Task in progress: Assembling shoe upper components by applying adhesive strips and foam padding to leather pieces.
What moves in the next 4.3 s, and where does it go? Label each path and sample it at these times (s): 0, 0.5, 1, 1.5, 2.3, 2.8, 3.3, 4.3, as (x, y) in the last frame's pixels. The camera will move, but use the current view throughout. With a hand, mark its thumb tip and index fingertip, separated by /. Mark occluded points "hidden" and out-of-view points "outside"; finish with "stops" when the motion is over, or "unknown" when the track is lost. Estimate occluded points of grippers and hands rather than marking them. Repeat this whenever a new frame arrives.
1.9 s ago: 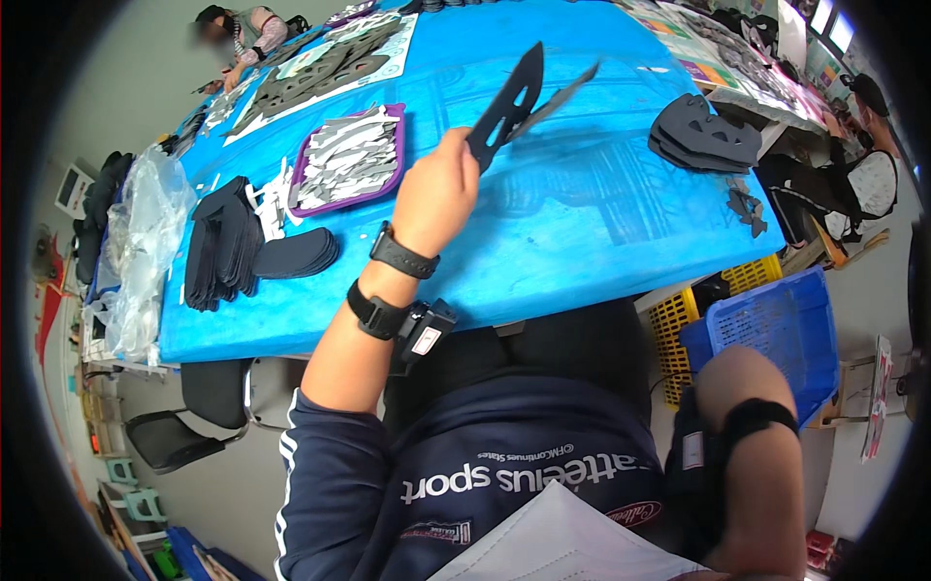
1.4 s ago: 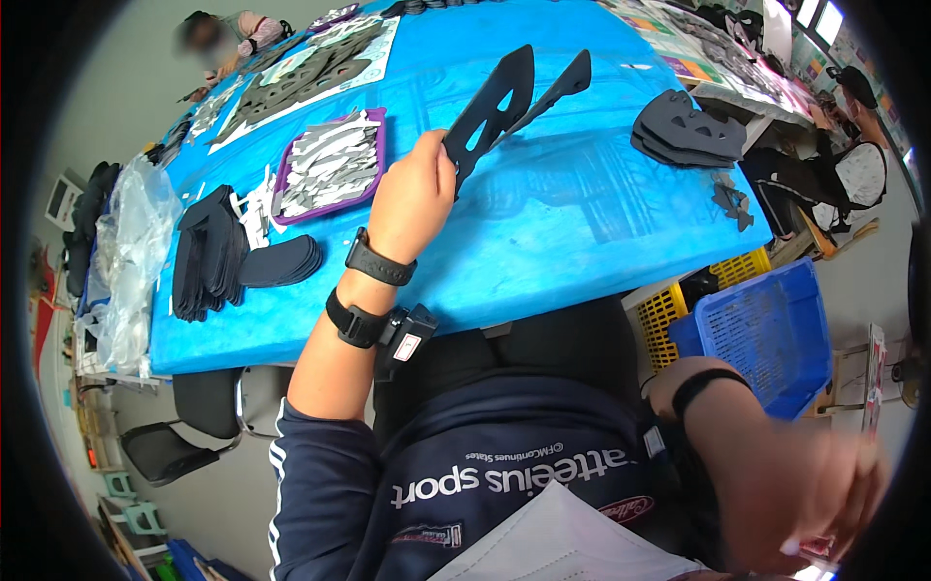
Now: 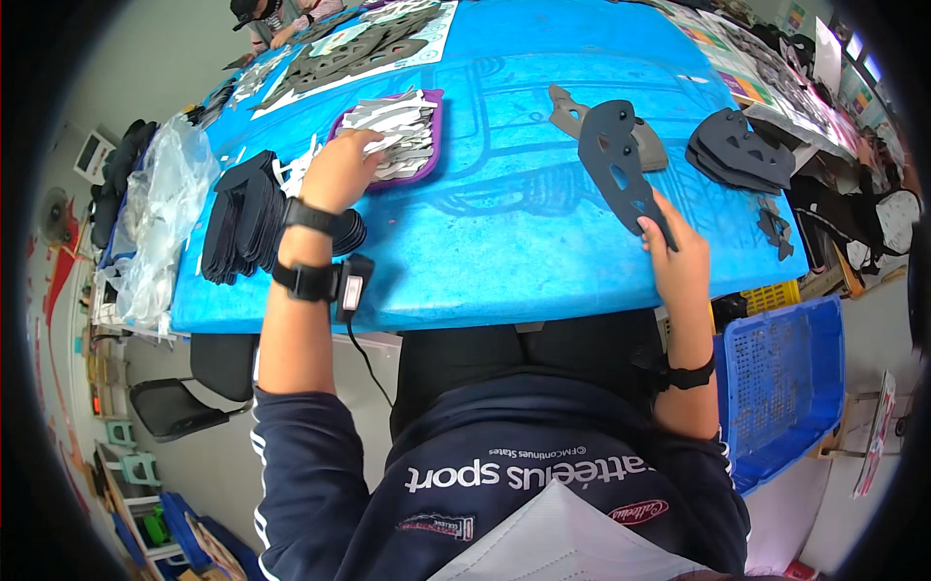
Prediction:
dark leather shoe upper piece: (620, 171) (613, 161) (621, 162) (650, 162) (410, 215) (413, 237) (419, 237) (486, 270)
short adhesive strip: hidden hidden hidden (515, 220) (514, 271) stops
left hand: (379, 156)/(379, 137) (376, 146)/(380, 138) (363, 145)/(365, 137) (476, 238)/(491, 222) (387, 234)/(417, 231) (398, 252)/(415, 253) (411, 254)/(417, 248) (482, 301)/(474, 285)
right hand: (643, 219)/(649, 191) (653, 220)/(653, 199) (658, 215)/(658, 197) (685, 222)/(693, 195) (803, 297)/(799, 197) (722, 518)/(747, 531) (700, 522)/(740, 532) (570, 271)/(576, 262)

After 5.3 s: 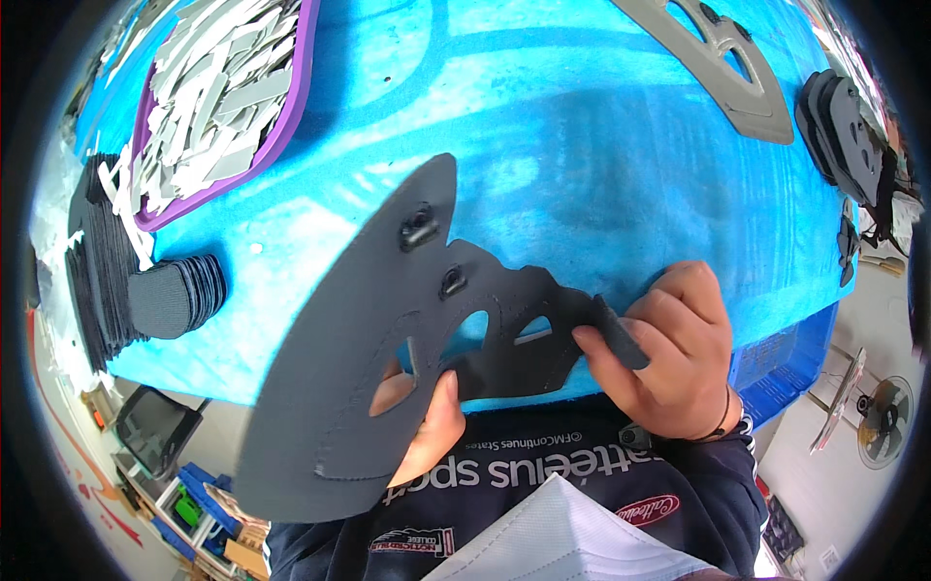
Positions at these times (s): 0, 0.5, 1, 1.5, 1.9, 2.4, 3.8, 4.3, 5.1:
dark leather shoe upper piece: (444, 334) (473, 434) (812, 181) (772, 144) (774, 148) (776, 151) (817, 175) (609, 415) (528, 319)
short adhesive strip: (532, 336) (715, 320) (842, 297) (804, 221) (807, 226) (811, 227) (834, 260) (768, 435) (631, 344)
long white adhesive strip: hidden hidden hidden hidden hidden (205, 3) (532, 305) (516, 340) (516, 340)
left hand: (426, 372)/(423, 338) (458, 451)/(446, 401) (412, 390)/(381, 291) (224, 44)/(220, 30) (163, 33)/(178, 5) (191, 25)/(193, 25) (502, 324)/(503, 298) (404, 508)/(378, 422) (391, 362)/(364, 361)
right hand: (589, 341)/(621, 341) (567, 441)/(558, 403) (823, 295)/(828, 269) (799, 226)/(796, 200) (800, 232)/(796, 206) (802, 236)/(798, 211) (826, 258)/(823, 235) (745, 420)/(737, 395) (637, 342)/(643, 328)

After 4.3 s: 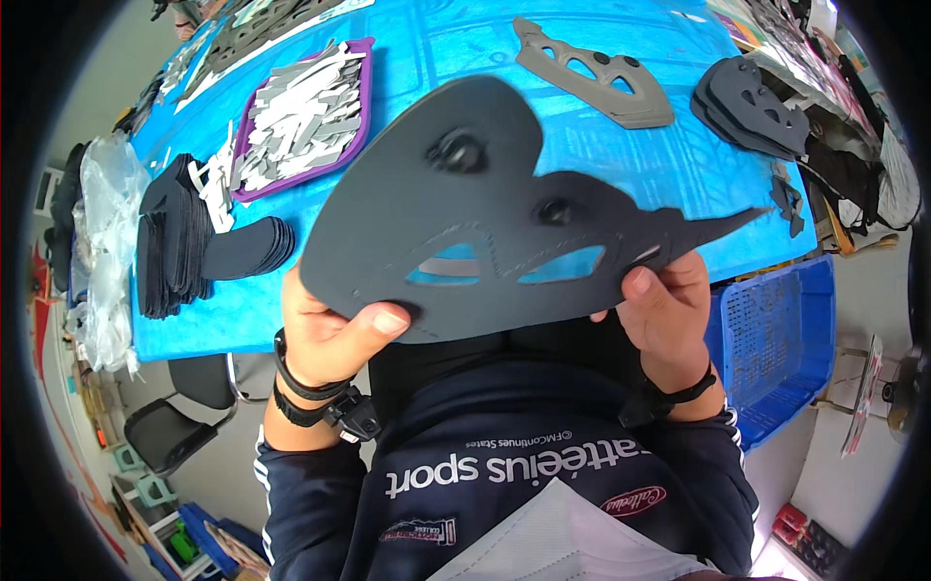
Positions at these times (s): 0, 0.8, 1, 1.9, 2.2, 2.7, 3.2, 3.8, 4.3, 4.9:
dark leather shoe upper piece: (509, 240) (491, 264) (491, 262) (489, 256) (491, 261) (482, 237) (531, 281) (495, 246) (469, 268) (475, 257)
short adhesive strip: (646, 254) (561, 268) (561, 264) (556, 257) (557, 261) (584, 236) (637, 277) (433, 266) (413, 292) hidden
long white adhesive strip: (458, 269) (458, 269) (458, 269) (458, 269) (464, 236) (455, 244) (503, 345) (511, 290) (492, 296) hidden
oval black and white foam pad: (240, 248) (240, 248) (240, 248) (240, 248) (240, 248) (240, 248) (240, 248) (251, 238) (263, 310) (487, 283)
left hand: (393, 318)/(388, 265) (400, 294)/(382, 293) (399, 290)/(381, 292) (400, 286)/(366, 297) (406, 286)/(376, 293) (436, 319)/(424, 275) (412, 327)/(443, 309) (264, 267)/(252, 216) (256, 439)/(134, 337) (434, 327)/(407, 277)
right hand: (645, 275)/(628, 256) (578, 282)/(578, 268) (578, 280)/(580, 267) (574, 273)/(578, 259) (573, 282)/(588, 274) (534, 298)/(540, 254) (570, 301)/(586, 258) (482, 321)/(469, 276) (520, 293)/(548, 187) (551, 317)/(547, 267)

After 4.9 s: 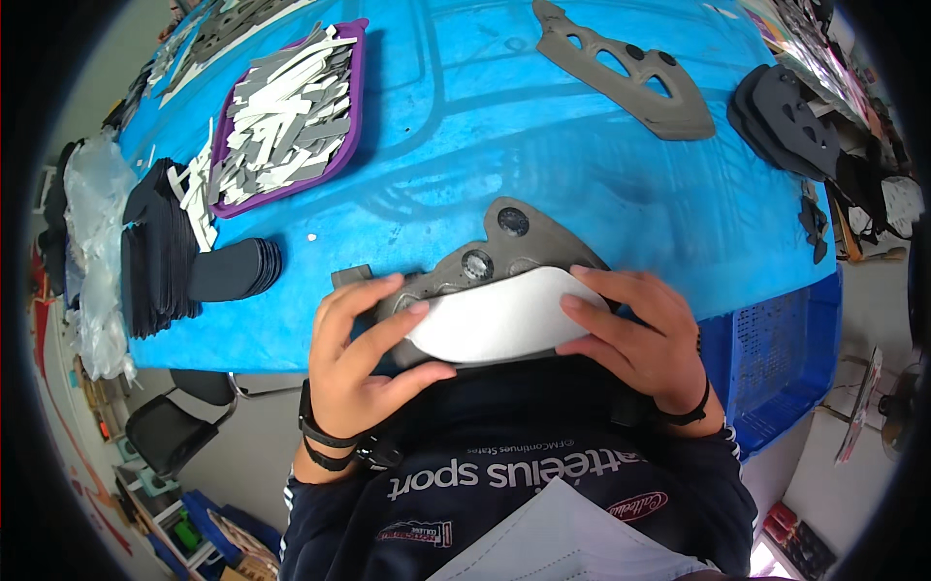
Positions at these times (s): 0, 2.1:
oval black and white foam pad: (502, 317) (478, 300)
left hand: (440, 357)/(411, 306) (414, 342)/(433, 290)
right hand: (567, 349)/(569, 303) (559, 322)/(549, 272)

